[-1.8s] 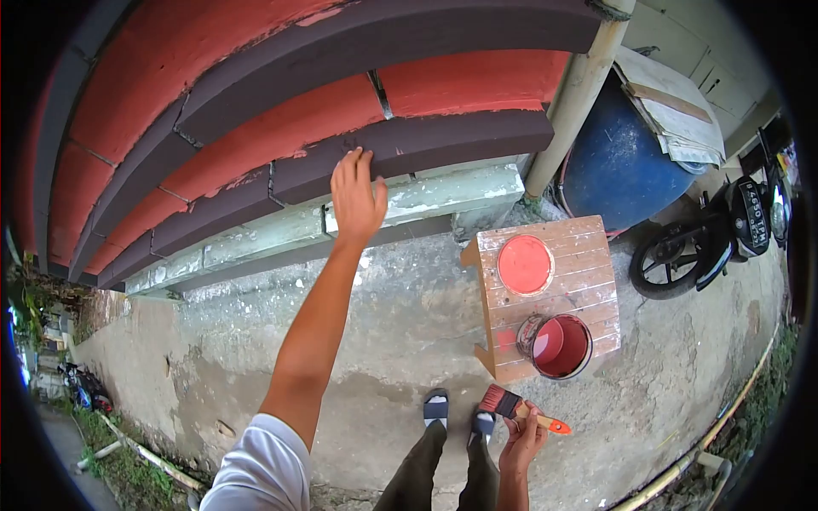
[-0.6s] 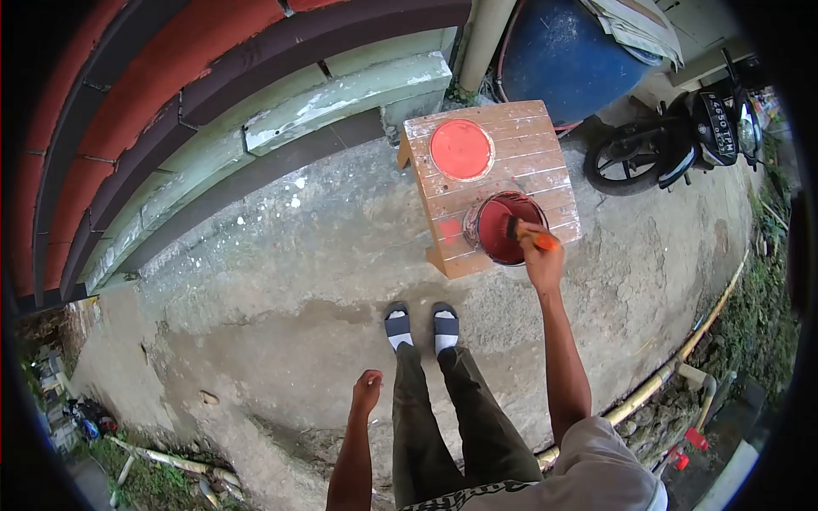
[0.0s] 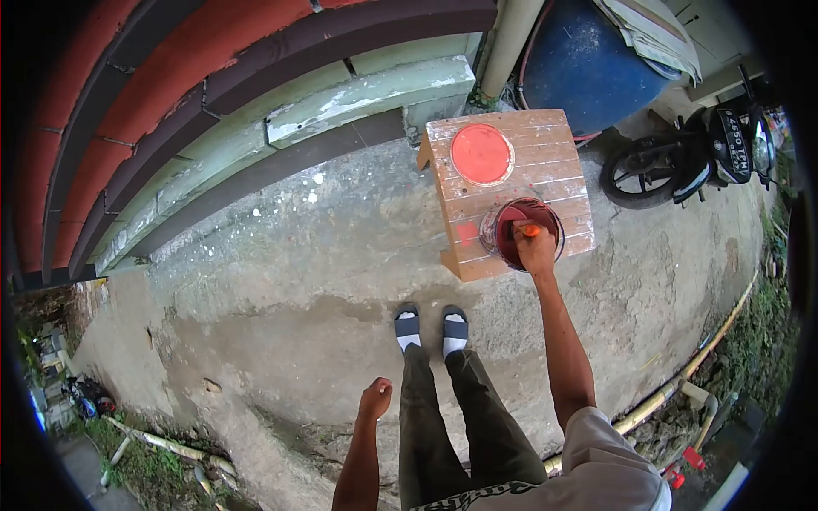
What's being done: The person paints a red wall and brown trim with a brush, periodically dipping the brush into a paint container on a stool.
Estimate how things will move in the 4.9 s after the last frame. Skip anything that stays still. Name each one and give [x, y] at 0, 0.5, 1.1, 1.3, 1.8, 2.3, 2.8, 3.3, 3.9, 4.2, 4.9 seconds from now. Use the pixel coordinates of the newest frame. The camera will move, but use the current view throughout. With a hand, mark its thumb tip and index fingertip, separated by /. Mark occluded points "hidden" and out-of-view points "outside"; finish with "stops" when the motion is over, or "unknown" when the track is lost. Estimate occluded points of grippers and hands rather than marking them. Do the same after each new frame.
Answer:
paintbrush with orange-tipped wooden handle: [523, 230] [526, 230] [557, 247] [559, 250] [553, 253] [556, 264] [401, 265] [232, 168] [189, 65] [229, 34] [233, 19]
left hand: [389, 386]/[388, 382] [390, 385]/[389, 382] [395, 389]/[393, 386] [394, 388]/[392, 385] [368, 381]/[365, 374] [298, 324]/[295, 315] [215, 290]/[215, 280] [149, 178]/[148, 171] [158, 118]/[159, 124] [159, 119]/[160, 132] [159, 121]/[159, 132]
right hand: [516, 230]/[520, 224] [526, 226]/[525, 225] [573, 244]/[562, 238] [576, 246]/[565, 242] [571, 257]/[559, 249] [563, 272]/[555, 257] [408, 283]/[406, 261] [239, 180]/[237, 161] [182, 66]/[185, 56] [226, 33]/[223, 26] [229, 11]/[225, 6]

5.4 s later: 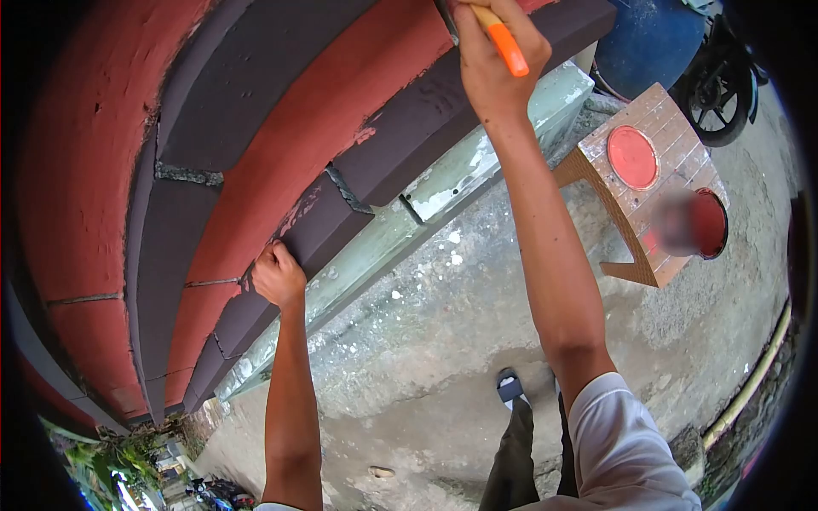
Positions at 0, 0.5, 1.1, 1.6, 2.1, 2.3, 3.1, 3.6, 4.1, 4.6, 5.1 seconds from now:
paintbrush with orange-tipped wooden handle: [479, 13] [463, 54] [481, 61] [414, 117] [351, 176] [396, 129] [315, 153] [324, 132] [448, 406] outside hidden
left hand: [274, 242]/[278, 253] [274, 241]/[278, 254] [273, 243]/[279, 254] [273, 243]/[279, 256] [273, 243]/[279, 255] [273, 244]/[279, 255] [273, 244]/[281, 255] [273, 246]/[280, 258] [269, 263]/[274, 275] outside [701, 483]/[700, 481]
right hand: [453, 9]/outside [450, 62]/[444, 59] [469, 61]/[457, 51] [402, 125]/[393, 123] [345, 185]/[338, 184] [385, 134]/[372, 132] [302, 158]/[290, 159] [304, 129]/[291, 131] [442, 419]/[440, 415] unknown

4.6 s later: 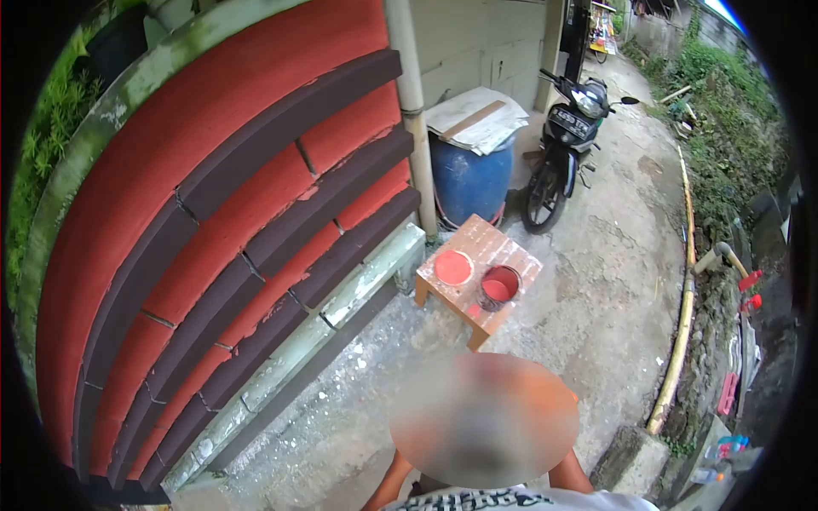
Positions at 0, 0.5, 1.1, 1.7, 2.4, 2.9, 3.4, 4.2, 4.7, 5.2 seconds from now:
paintbrush with orange-tipped wooden handle: [448, 357] [601, 330] [547, 258] [507, 274] [496, 283] [498, 280] [524, 260] [528, 258] [542, 250] [525, 269]
left hand: [433, 430]/[431, 431] [493, 372]/[492, 372] [496, 319]/[495, 315] [466, 326]/[463, 325] [469, 345]/[467, 342] [468, 343]/[466, 341] [441, 361]/[437, 362] [458, 385]/[451, 387] [461, 427]/[458, 426] [474, 500]/[477, 497]
right hand: [508, 382]/[509, 374] [594, 329]/[591, 324] [544, 254]/[541, 253] [502, 271]/[501, 270] [491, 282]/[489, 280] [494, 280]/[493, 278] [529, 251]/[524, 257] [536, 251]/[529, 256] [555, 247]/[543, 247] [543, 264]/[530, 263]

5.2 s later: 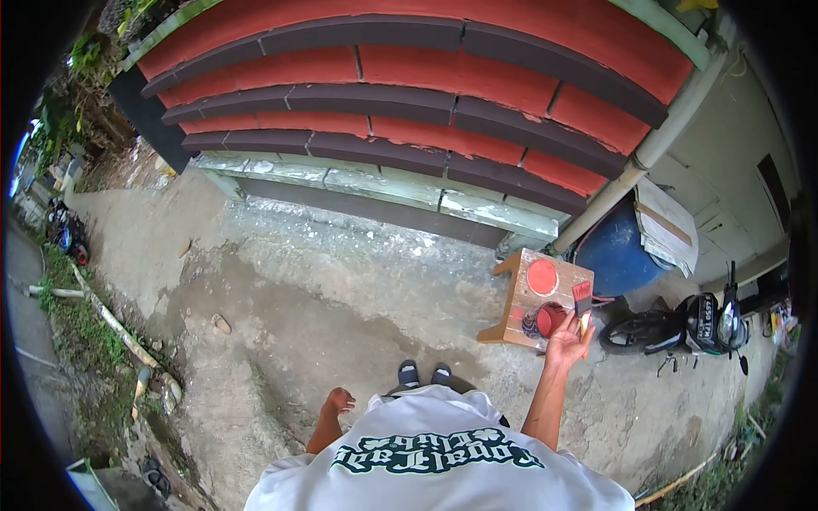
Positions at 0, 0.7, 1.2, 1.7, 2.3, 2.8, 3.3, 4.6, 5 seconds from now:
paintbrush with orange-tipped wooden handle: [584, 313] [521, 261] [434, 221] [419, 190] [434, 160] [460, 161] [454, 156] [478, 154] [425, 136]
left hand: [348, 393]/[352, 395] [345, 355]/[347, 354] [344, 253]/[346, 253] [373, 170]/[375, 168] [382, 138]/[375, 141] stops
right hand: [595, 326]/[590, 315] [530, 269]/[529, 259] [440, 225]/[445, 220] [421, 194]/[427, 190] [431, 160]/[434, 155] [456, 160]/[455, 155] [450, 155]/[448, 150] [475, 143]/[475, 141] [421, 133]/[419, 131]

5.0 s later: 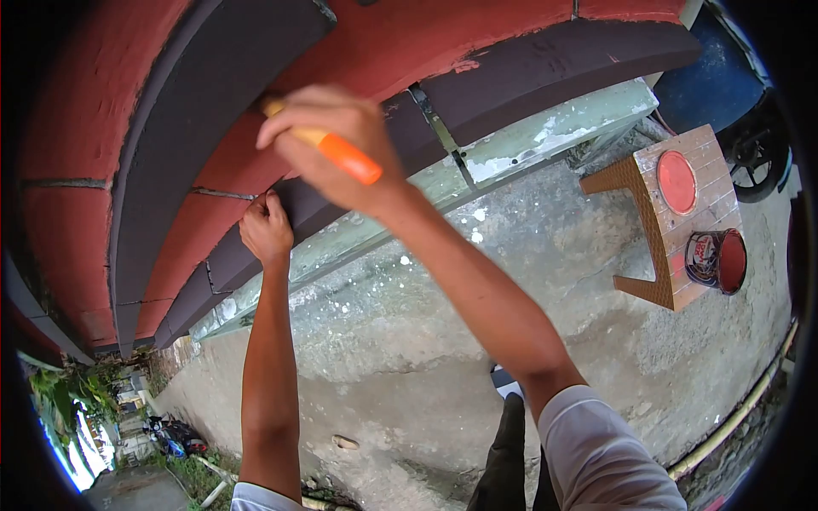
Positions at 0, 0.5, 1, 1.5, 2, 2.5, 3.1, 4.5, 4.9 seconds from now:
paintbrush with orange-tipped wooden handle: [304, 128] [281, 145] [276, 153] [289, 130] [276, 153] [200, 240] [213, 232] [384, 120] [400, 120]
left hand: [270, 191]/[274, 206] [269, 192]/[271, 201] [260, 198]/[266, 214] [252, 213]/[257, 226] [251, 215]/[256, 223] [253, 215]/[257, 222] [256, 219]/[256, 225] [252, 215]/[255, 215] [251, 214]/[254, 215]
right hand: [284, 134]/[274, 136] [280, 151]/[261, 148] [266, 155]/[254, 158] [278, 129]/[261, 133] [266, 148]/[251, 155] [200, 244]/[194, 246] [212, 233]/[204, 235] [372, 124]/[360, 126] [395, 121]/[383, 126]

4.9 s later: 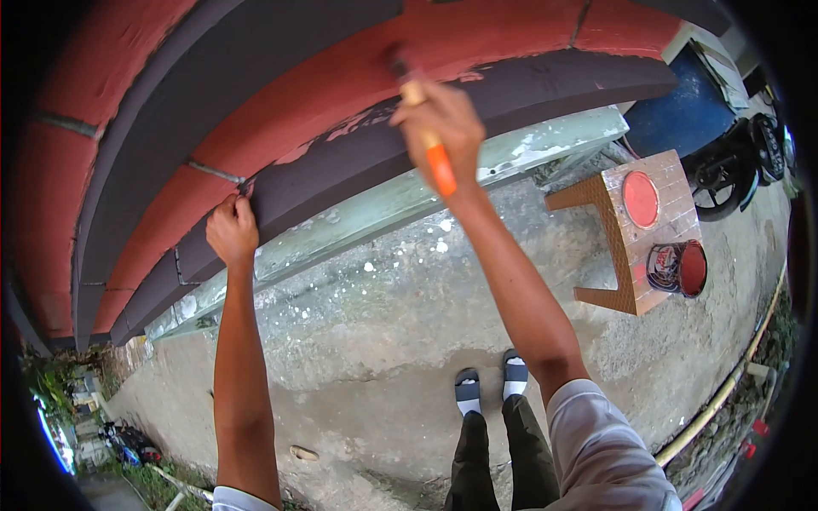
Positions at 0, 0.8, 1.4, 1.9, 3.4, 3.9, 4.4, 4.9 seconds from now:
paintbrush with orange-tipped wooden handle: [419, 112] [555, 81] [596, 60] [570, 53] [610, 52] [557, 68] [420, 96] [225, 213]
right hand: [413, 113]/[404, 115] [539, 78]/[536, 77] [575, 50]/[573, 47] [555, 53]/[551, 52] [595, 42]/[591, 37] [541, 63]/[535, 63] [405, 96]/[399, 93] [224, 220]/[215, 221]

